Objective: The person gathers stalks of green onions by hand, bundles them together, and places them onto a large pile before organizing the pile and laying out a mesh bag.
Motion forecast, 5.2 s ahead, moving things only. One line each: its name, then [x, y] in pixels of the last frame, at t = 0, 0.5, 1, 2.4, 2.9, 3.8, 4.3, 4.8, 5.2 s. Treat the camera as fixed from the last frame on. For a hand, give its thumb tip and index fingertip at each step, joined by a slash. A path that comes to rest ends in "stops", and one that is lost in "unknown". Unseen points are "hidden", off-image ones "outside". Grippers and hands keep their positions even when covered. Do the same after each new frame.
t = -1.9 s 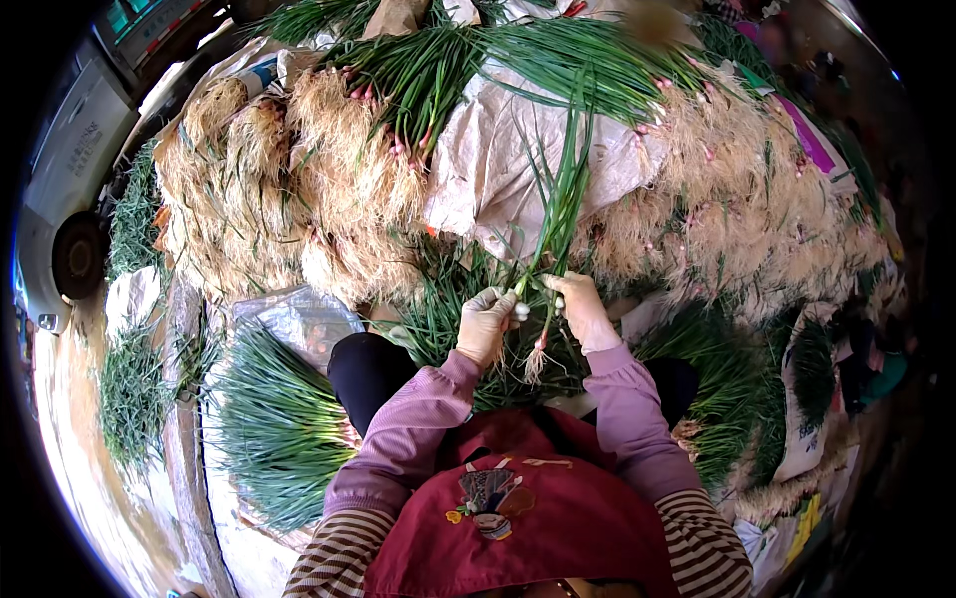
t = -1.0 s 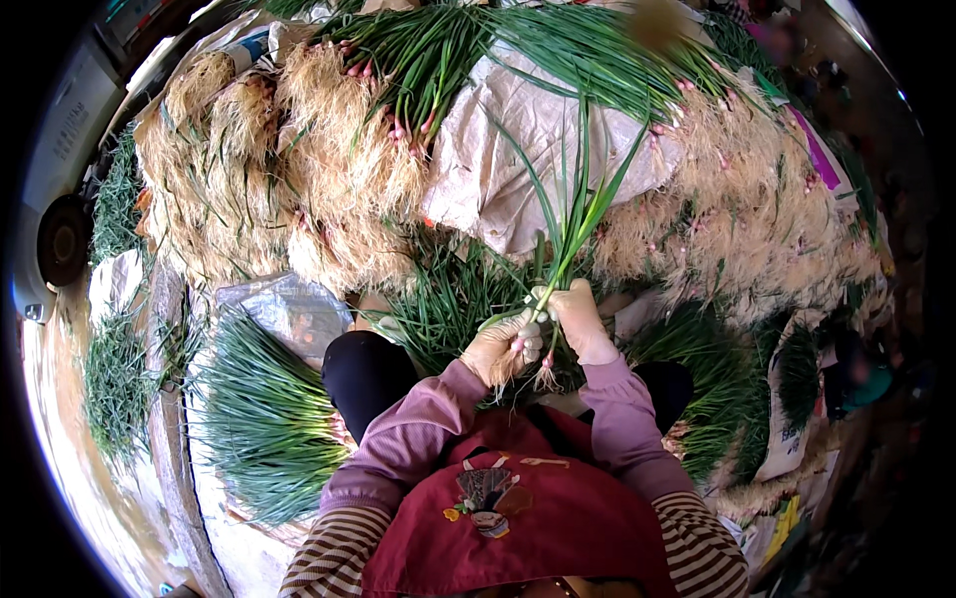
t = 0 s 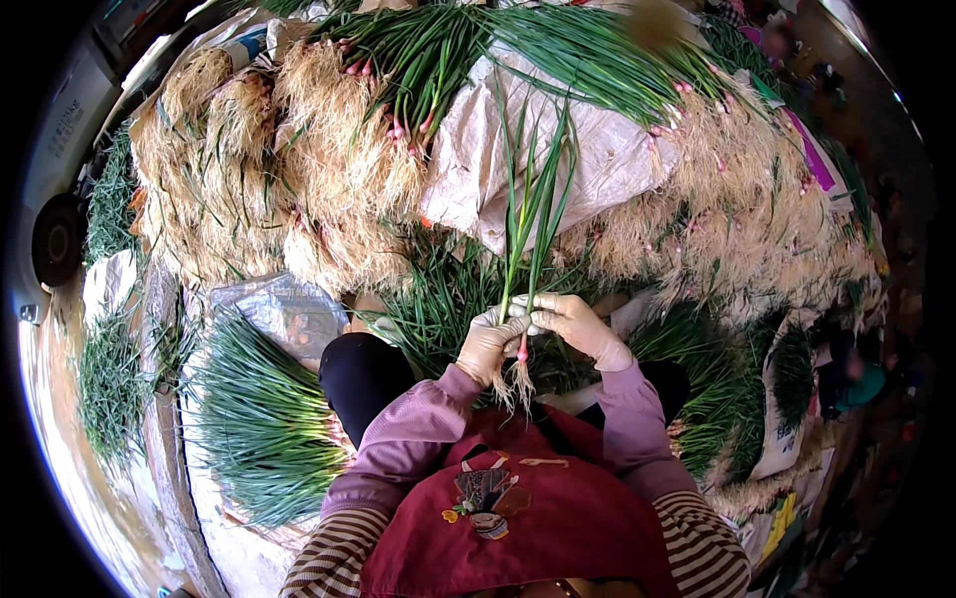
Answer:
large bunch of green onions: [526, 247] [510, 214] [380, 146] [374, 168] [377, 172] [439, 203] [391, 193] [440, 209] [437, 205]
loose batch of green onions: [603, 63] [603, 63] [603, 63] [542, 71] [550, 88] stops
left hand: [527, 317]/[527, 315] [513, 293]/[516, 272] [418, 212]/[439, 211] [443, 237]/[453, 227] [450, 242]/[456, 232] [500, 268]/[504, 274] [458, 249]/[471, 247] [493, 273]/[498, 269] [492, 274]/[494, 270]
right hand: [533, 321]/[518, 301] [556, 310]/[555, 294] [718, 107]/[757, 93] [599, 114]/[592, 104] [654, 177]/[659, 158] [486, 261]/[483, 260] [504, 222]/[522, 228] [494, 287]/[505, 298] [504, 259]/[503, 266]

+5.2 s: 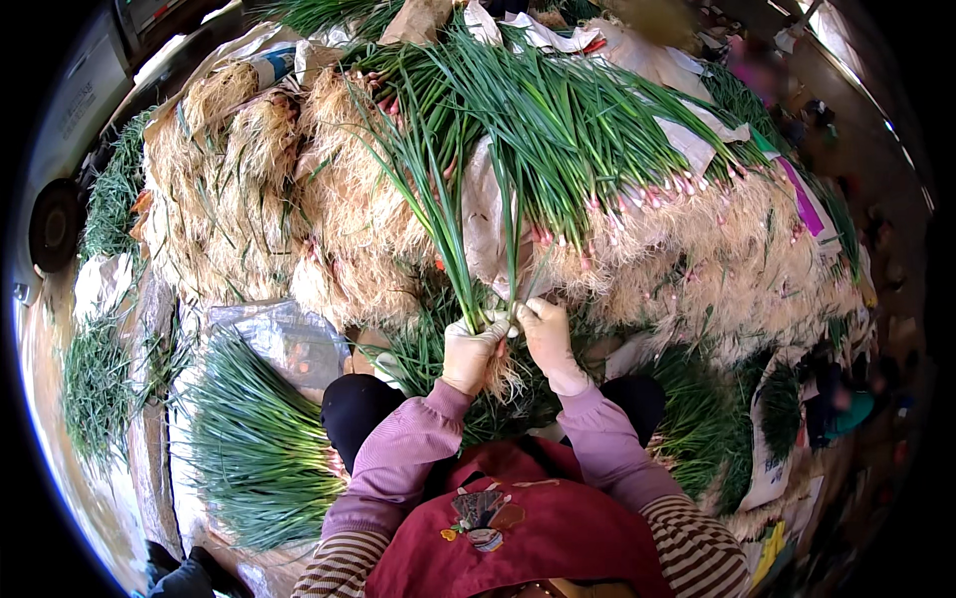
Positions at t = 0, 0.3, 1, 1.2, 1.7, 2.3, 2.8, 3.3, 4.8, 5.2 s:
large bunch of green onions: [456, 251] [431, 248] [459, 260] [443, 261] [438, 247] [471, 264] [449, 253] [417, 239] [450, 260] [450, 262]
left hand: [507, 321]/[509, 317] [487, 306]/[492, 305] [506, 321]/[510, 325] [497, 324]/[492, 325] [490, 311]/[493, 317] [515, 333]/[519, 342] [496, 326]/[499, 327] [476, 306]/[480, 303] [508, 333]/[511, 335] [512, 337]/[513, 336]
right hand: [516, 306]/[514, 313] [539, 241]/[547, 240] [505, 306]/[499, 308] [516, 321]/[520, 317] [589, 244]/[596, 239] [520, 309]/[517, 316] [592, 256]/[594, 253] [577, 231]/[580, 233] [541, 301]/[548, 296] [517, 329]/[519, 328]

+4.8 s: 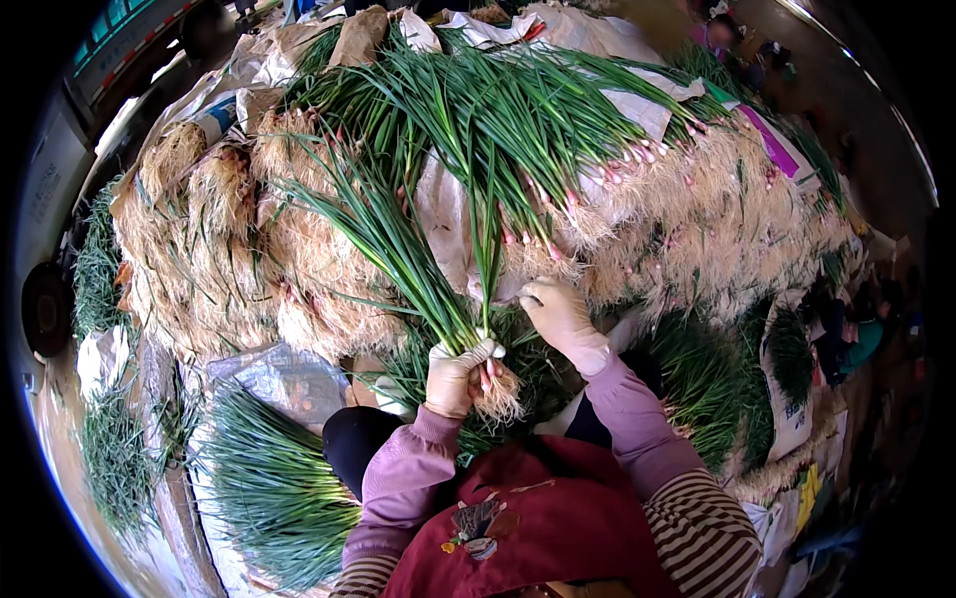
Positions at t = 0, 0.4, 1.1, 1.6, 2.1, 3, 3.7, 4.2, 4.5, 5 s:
large bunch of green onions: [418, 277] [421, 277] [436, 278] [429, 279] [407, 282] [420, 272] [388, 272] [434, 269] [457, 268] [428, 277]
left hand: [489, 338]/[493, 339] [493, 341]/[494, 339] [500, 334]/[506, 336] [495, 336]/[499, 344] [481, 332]/[487, 340] [497, 330]/[498, 332] [473, 310]/[476, 308] [517, 319]/[518, 315] [520, 322]/[522, 335] [502, 329]/[504, 322]
right hand: [519, 298]/[525, 292] [502, 330]/[504, 329] [517, 351]/[521, 348] [512, 305]/[504, 310] [531, 292]/[532, 295] [572, 209]/[571, 213] [517, 216]/[511, 216] [564, 200]/[570, 202] [513, 308]/[515, 315] [581, 222]/[582, 226]

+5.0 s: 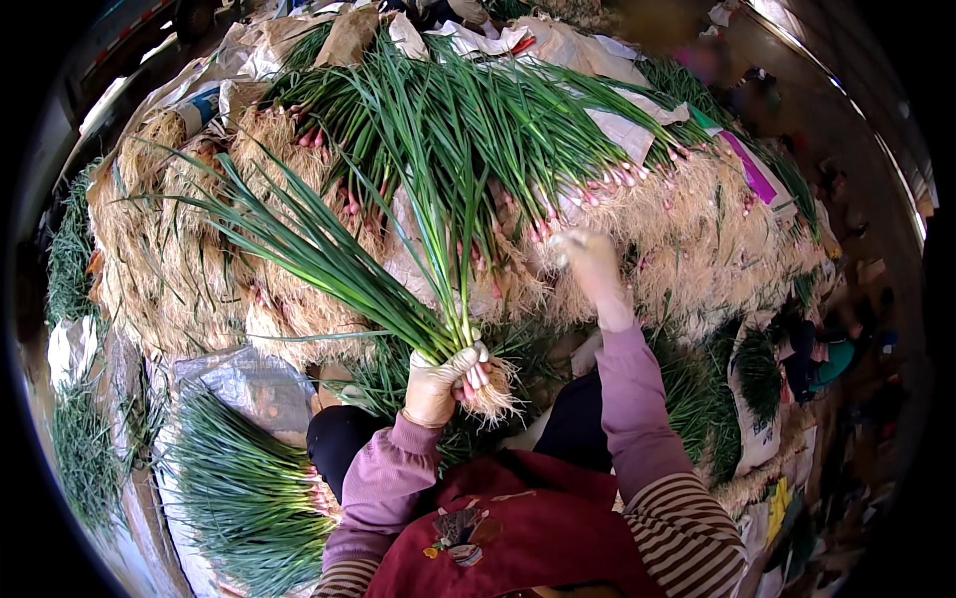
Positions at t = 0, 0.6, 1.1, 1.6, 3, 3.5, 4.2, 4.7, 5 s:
large bunch of green onions: [400, 292] [435, 280] [432, 278] [440, 272] [431, 270] [445, 274] [437, 269] [441, 267] [430, 275]
left hand: [474, 348]/[476, 340] [488, 338]/[494, 345] [476, 337]/[480, 332] [502, 336]/[506, 340] [489, 334]/[488, 324] [500, 337]/[500, 348] [489, 331]/[491, 330] [497, 325]/[503, 337] [491, 321]/[498, 331]
right hand: [556, 242]/[557, 246] [488, 309]/[496, 308] [574, 213]/[572, 212] [522, 276]/[533, 284] [568, 226]/[577, 230] [494, 323]/[499, 326] [593, 168]/[594, 160] [491, 312]/[496, 308] [499, 290]/[508, 295]

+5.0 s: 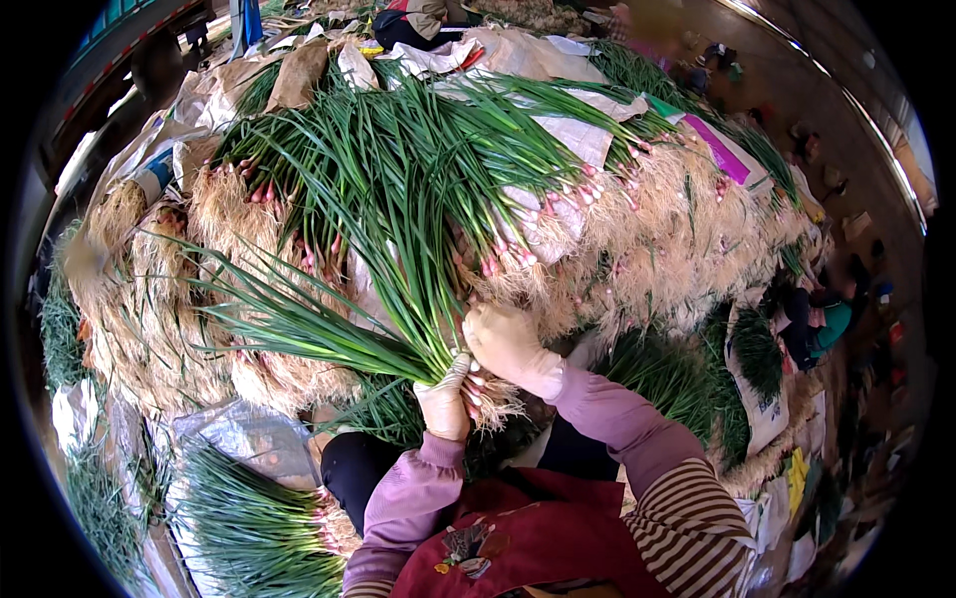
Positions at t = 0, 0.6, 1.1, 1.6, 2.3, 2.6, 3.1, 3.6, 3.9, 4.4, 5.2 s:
large bunch of green onions: [396, 317] [364, 311] [384, 302] [413, 309] [403, 312] [403, 308] [421, 282] [412, 262] [437, 272] [425, 301] [428, 307]
left hand: [462, 356]/[470, 365] [444, 361]/[447, 362] [458, 353]/[464, 359] [477, 362]/[483, 370] [472, 370]/[467, 364] [472, 364]/[471, 359] [494, 350]/[489, 342] [498, 333]/[486, 321] [502, 340]/[498, 334] [489, 355]/[493, 355] [463, 354]/[492, 365]
right hand: [468, 322]/[478, 325] [488, 274]/[491, 263] [554, 178]/[562, 178] [475, 346]/[466, 347] [522, 314]/[522, 319] [545, 206]/[552, 206] [560, 202]/[554, 198] [574, 170]/[572, 160] [543, 300]/[543, 267] [488, 322]/[485, 324] [490, 368]/[476, 355]

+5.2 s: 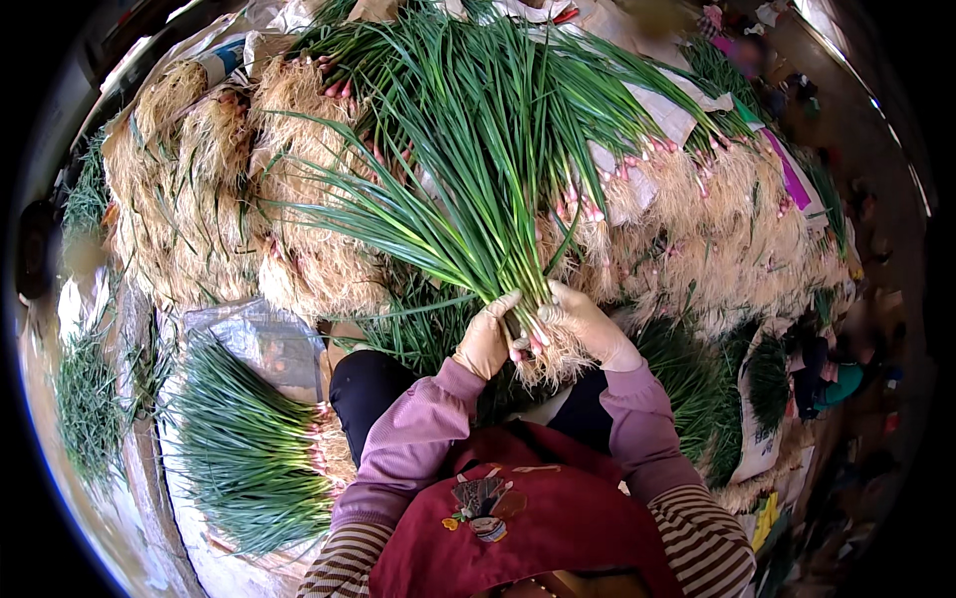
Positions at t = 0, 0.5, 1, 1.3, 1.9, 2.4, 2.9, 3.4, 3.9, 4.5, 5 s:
large bunch of green onions: [485, 236] [501, 245] [516, 254] [698, 296] [787, 421] [690, 470] [695, 461] stops
small bunch of green onions: hidden hidden hidden [458, 266] [432, 268] [413, 265] [417, 258] [425, 263] [480, 250] [442, 243] [428, 245]
single green onion stalk: hidden hidden hidden hidden hidden hidden hidden [687, 465] [644, 252] [576, 239] [576, 239]
left hand: [513, 289]/[538, 308] [535, 320]/[529, 321] [538, 334]/[541, 329] [512, 310]/[524, 306] [478, 307]/[484, 303] [457, 309]/[465, 303] [455, 305]/[462, 301] [456, 305]/[465, 304] [528, 321]/[537, 289] [484, 287]/[493, 302] [485, 301]/[485, 307]
right hand: [539, 309]/[525, 294] [563, 324]/[556, 329] [544, 346]/[540, 314] [704, 385]/[709, 354] [740, 457]/[740, 454] [618, 487]/[615, 488] [633, 475]/[632, 474] [681, 469]/[678, 468] [613, 355]/[631, 338] [539, 341]/[534, 309] [485, 331]/[495, 329]

